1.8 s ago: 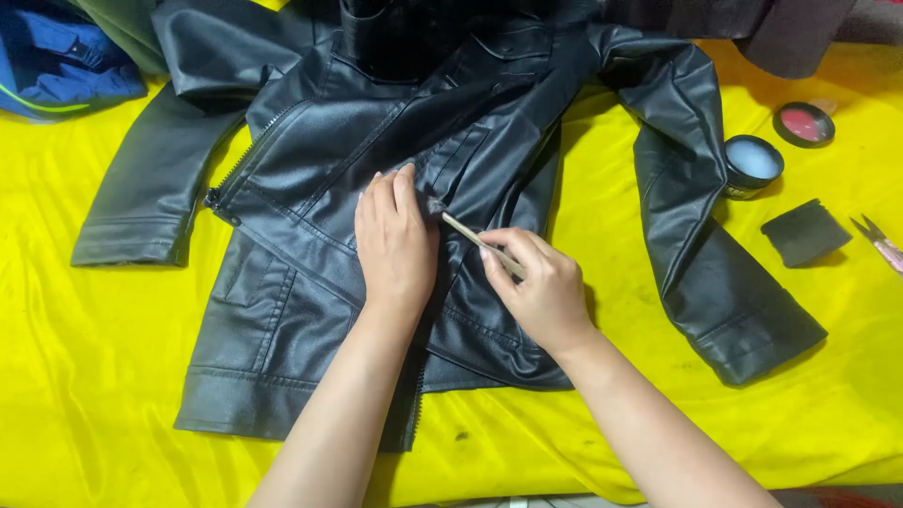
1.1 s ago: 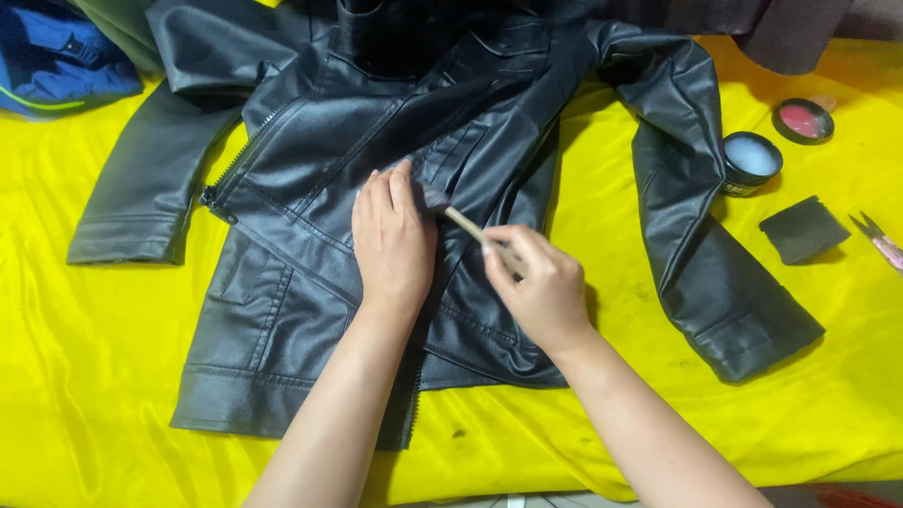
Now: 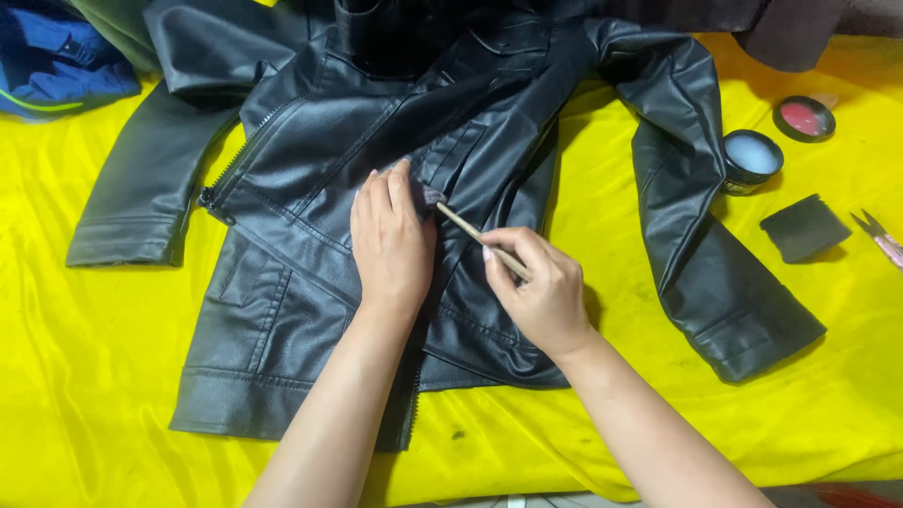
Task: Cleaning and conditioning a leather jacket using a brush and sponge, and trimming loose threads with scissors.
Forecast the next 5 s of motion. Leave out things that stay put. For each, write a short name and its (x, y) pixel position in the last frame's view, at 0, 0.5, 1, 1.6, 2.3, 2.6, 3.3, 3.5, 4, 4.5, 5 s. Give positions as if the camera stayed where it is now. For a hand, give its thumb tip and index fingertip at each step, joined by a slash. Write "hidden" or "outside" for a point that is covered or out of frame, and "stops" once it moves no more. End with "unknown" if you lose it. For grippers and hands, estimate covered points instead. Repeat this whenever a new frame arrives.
wooden-handled swab brush: (471, 230) (473, 222) (475, 221) (490, 207) (485, 212) (474, 229) (471, 229) (489, 208) (499, 202) (482, 212) (475, 212)
right hand: (484, 250)/(477, 239) (491, 244)/(477, 233) (491, 244)/(483, 235) (507, 236)/(501, 226) (503, 239)/(498, 230) (485, 251)/(481, 244) (483, 253)/(477, 247) (510, 234)/(506, 225) (519, 229)/(515, 218) (503, 236)/(500, 227) (495, 235)/(496, 225)

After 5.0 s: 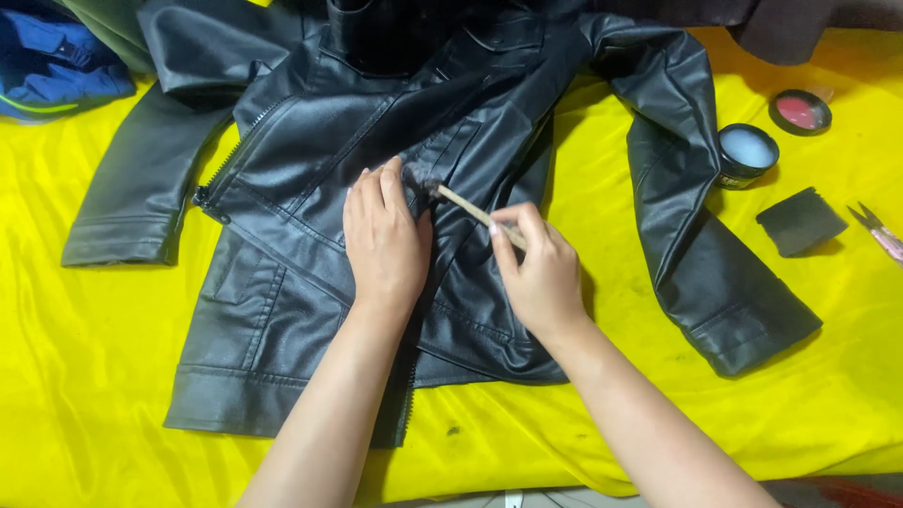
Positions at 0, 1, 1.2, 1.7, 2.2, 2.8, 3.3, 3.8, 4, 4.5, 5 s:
wooden-handled swab brush: (470, 207) (505, 168) (486, 183) (470, 232) (503, 181) (545, 178) (513, 198) (511, 197) (509, 194) (517, 181) (508, 197)
left hand: (422, 217)/(395, 159) (419, 219)/(410, 196) (418, 217)/(408, 186) (419, 221)/(383, 148) (420, 220)/(383, 146) (410, 204)/(423, 203) (415, 207)/(425, 179) stops
right hand: (491, 231)/(491, 221) (526, 196)/(528, 187) (504, 213)/(509, 205) (488, 248)/(483, 235) (539, 192)/(533, 196) (567, 175)/(575, 174) (532, 199)/(528, 197) (534, 188)/(514, 197) (530, 190)/(511, 196) (541, 185)/(518, 184) (549, 186)/(512, 190)

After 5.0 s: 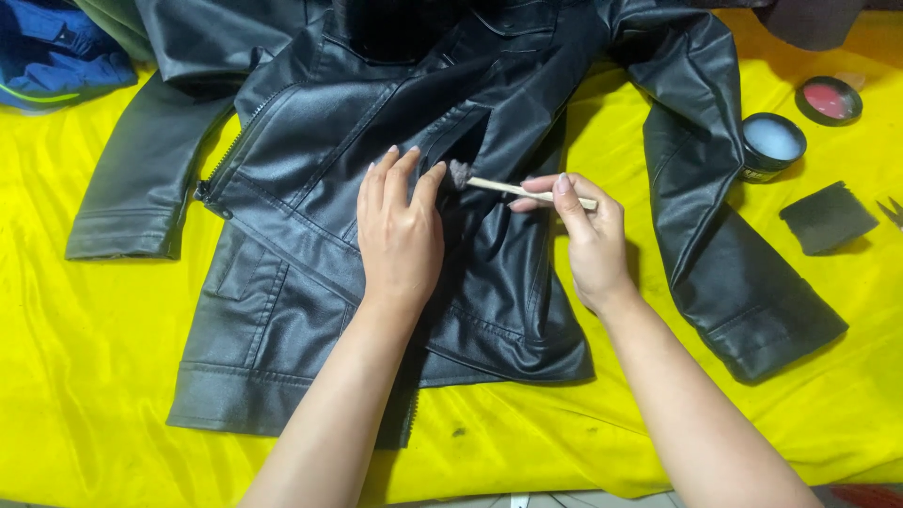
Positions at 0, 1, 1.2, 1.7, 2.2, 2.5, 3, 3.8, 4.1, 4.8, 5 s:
wooden-handled swab brush: (519, 190) (585, 123) (591, 104) (551, 120) (534, 124) (526, 128) (487, 165) (440, 236) stops
left hand: (417, 198)/(437, 168) (277, 118)/(204, 51) (251, 163)/(215, 147) (166, 53)/(128, 55) (508, 219)/(474, 156) (498, 228)/(482, 179) (315, 179)/(271, 124) (287, 174)/(247, 147) (282, 176)/(247, 149) stops
right hand: (562, 179)/(524, 183) (645, 163)/(615, 142) (608, 169)/(605, 136) (578, 179)/(569, 145) (570, 178)/(554, 147) (562, 179)/(545, 148) (526, 200)/(509, 173) (467, 258)/(454, 234) (480, 252)/(466, 235) stops

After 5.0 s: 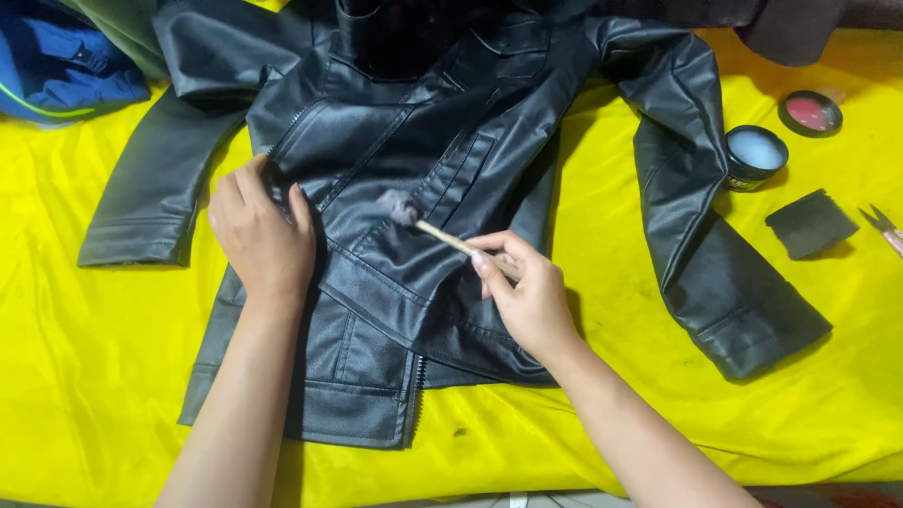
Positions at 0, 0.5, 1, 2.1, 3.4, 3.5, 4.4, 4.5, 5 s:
black leather jacket: (406, 209) (406, 209) (406, 212) (450, 208) (458, 219) (457, 218) (477, 219) stops
wooden-handled swab brush: (444, 237) (441, 244) (440, 232) (882, 294) (634, 298) (629, 299) (603, 300) (602, 300) (589, 303)
left hand: (288, 187)/(262, 162) (286, 189)/(260, 161) (290, 191)/(264, 167) (456, 321)/(457, 308) (430, 435)/(479, 372) (436, 440)/(478, 356) (580, 403)/(554, 311) (582, 436)/(552, 312) (572, 427)/(541, 312)
right hand: (478, 258)/(465, 245) (470, 266)/(458, 251) (470, 297)/(441, 277) (841, 351)/(862, 336) (636, 395)/(617, 339) (622, 386)/(608, 345) (573, 409)/(574, 346) (567, 410)/(574, 347) (564, 408)/(565, 346)

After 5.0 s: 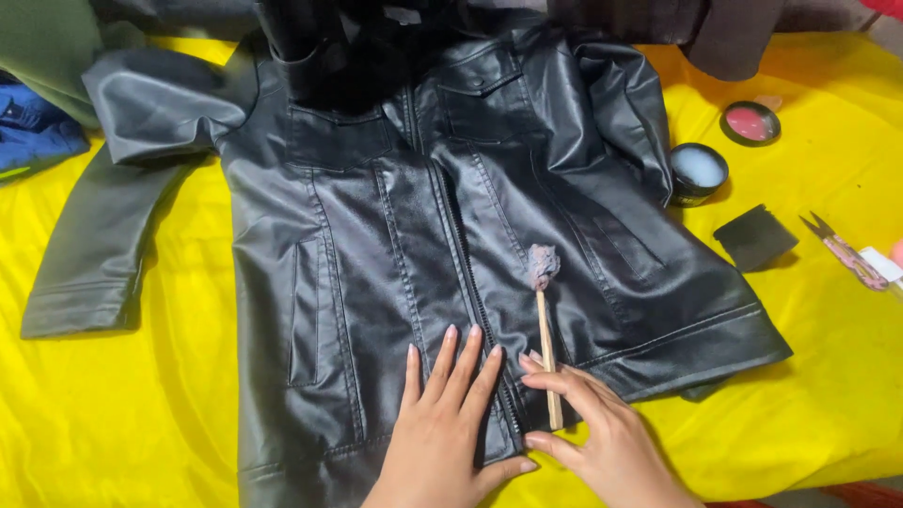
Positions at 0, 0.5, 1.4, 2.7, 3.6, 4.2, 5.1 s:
black leather jacket: (437, 254) (437, 254) (441, 209) (441, 221) (437, 206) stops
wooden-handled swab brush: (546, 334) (536, 342) (475, 74) (502, 184) (499, 191) (460, 231) (451, 250)
left hand: (537, 461)/(498, 350) (501, 416)/(478, 320) (408, 137)/(390, 110) (470, 215)/(421, 171) (388, 193)/(390, 173) (389, 210)/(405, 182) (366, 195)/(356, 169)
right hand: (528, 442)/(525, 382) (519, 437)/(517, 381) (459, 127)/(459, 123) (524, 229)/(517, 201) (519, 233)/(510, 211) (490, 256)/(485, 241) (468, 277)/(473, 275)

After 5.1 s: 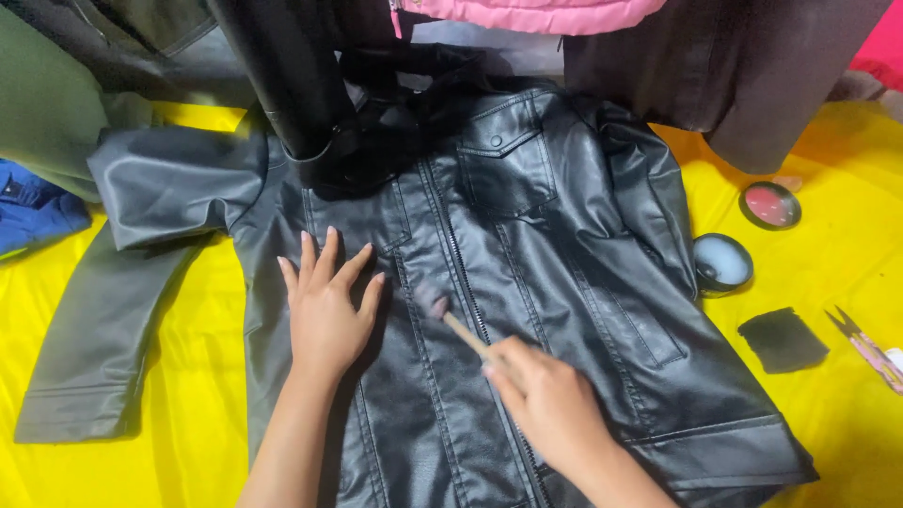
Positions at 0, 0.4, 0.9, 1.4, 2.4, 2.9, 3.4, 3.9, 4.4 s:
wooden-handled swab brush: (468, 337) (477, 352) (477, 352) (477, 352) (476, 357) (386, 218) (371, 210) stops
black square sponge: (782, 340) (782, 340) (820, 322) (735, 253) (543, 342) (545, 354) (472, 368) (476, 385) (466, 346)
left hand: (380, 278)/(369, 248) (376, 280)/(369, 248) (376, 279)/(369, 250) (375, 278)/(367, 249) (455, 366)/(471, 322) (368, 231)/(370, 186) (375, 232)/(345, 186) (376, 230)/(342, 184) (369, 211)/(339, 166)
right hand: (488, 372)/(493, 368) (550, 364)/(545, 337) (821, 339)/(859, 325) (743, 256)/(721, 229) (539, 369)/(548, 316) (542, 377)/(555, 334) (450, 397)/(447, 335) (467, 413)/(454, 367) (453, 374)/(443, 314)

